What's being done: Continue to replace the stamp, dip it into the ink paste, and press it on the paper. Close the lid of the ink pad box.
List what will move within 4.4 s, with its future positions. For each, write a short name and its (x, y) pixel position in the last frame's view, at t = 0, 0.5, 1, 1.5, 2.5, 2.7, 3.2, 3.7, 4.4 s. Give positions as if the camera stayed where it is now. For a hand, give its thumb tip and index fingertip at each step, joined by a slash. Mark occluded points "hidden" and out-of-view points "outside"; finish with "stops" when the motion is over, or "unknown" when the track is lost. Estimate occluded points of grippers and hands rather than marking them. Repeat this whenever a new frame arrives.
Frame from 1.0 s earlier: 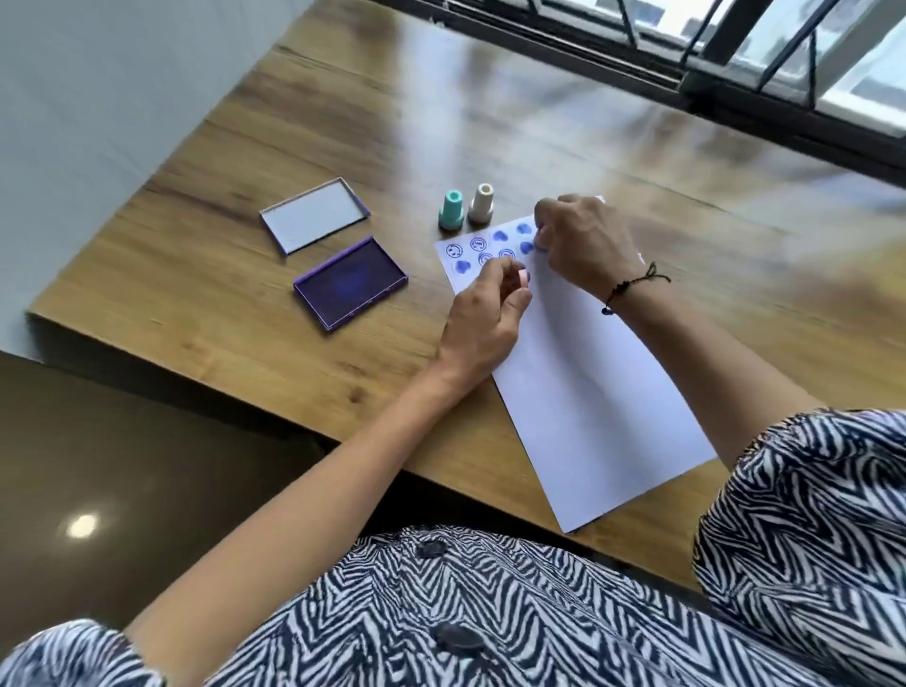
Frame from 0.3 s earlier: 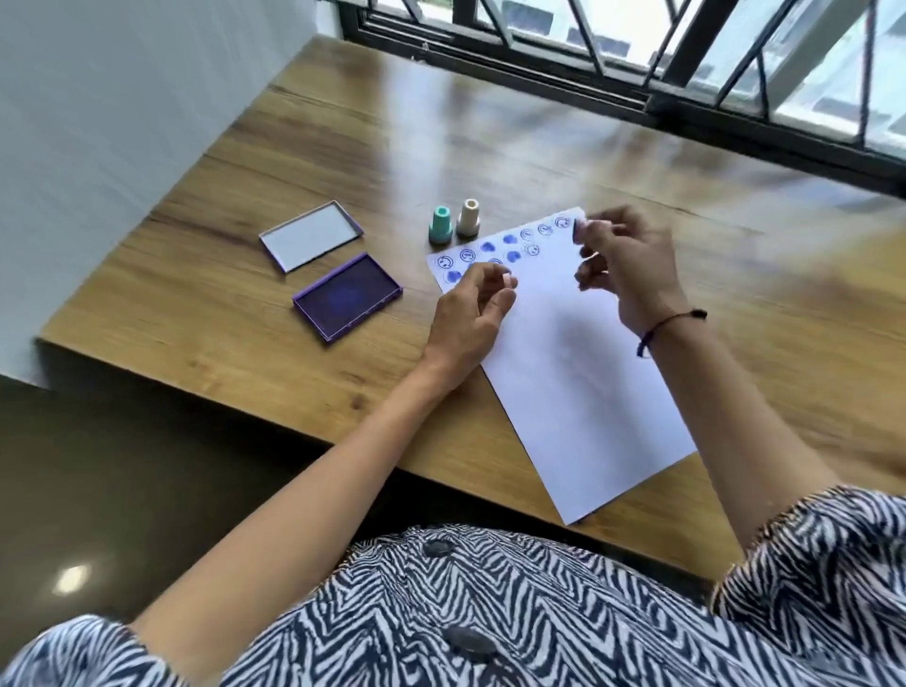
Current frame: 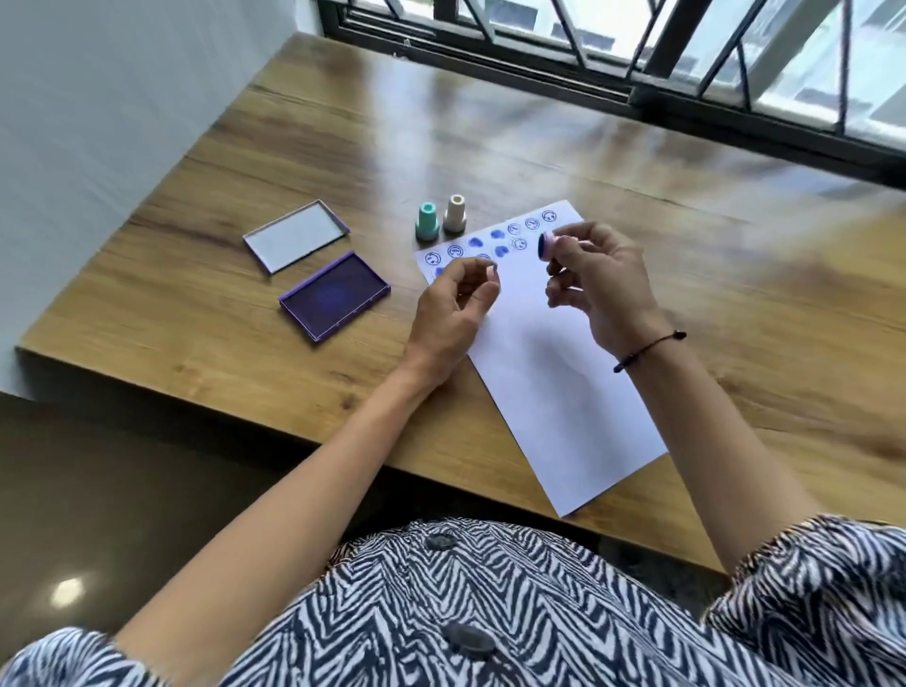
pink stamp: (553, 246) (511, 274) (409, 238) (383, 237) stops
white ink pad lid: (294, 237) (294, 237) (294, 237) (294, 237) (307, 219) (337, 239) (343, 271) (333, 300) (334, 295)
left hand: (496, 281)/(497, 264) (496, 282)/(496, 271) (386, 234)/(378, 224) (342, 300)/(280, 260) (256, 240)/(264, 218) (291, 269)/(303, 250) (289, 289)/(310, 277) (265, 264)/(250, 216) (282, 267)/(263, 213)
right hand: (549, 237)/(553, 244) (498, 266)/(507, 271) (414, 218)/(413, 224) (336, 206)/(343, 190) (269, 212)/(321, 201) (303, 281)/(354, 211) (300, 318)/(363, 248) (300, 331)/(362, 270) (291, 326)/(358, 272)

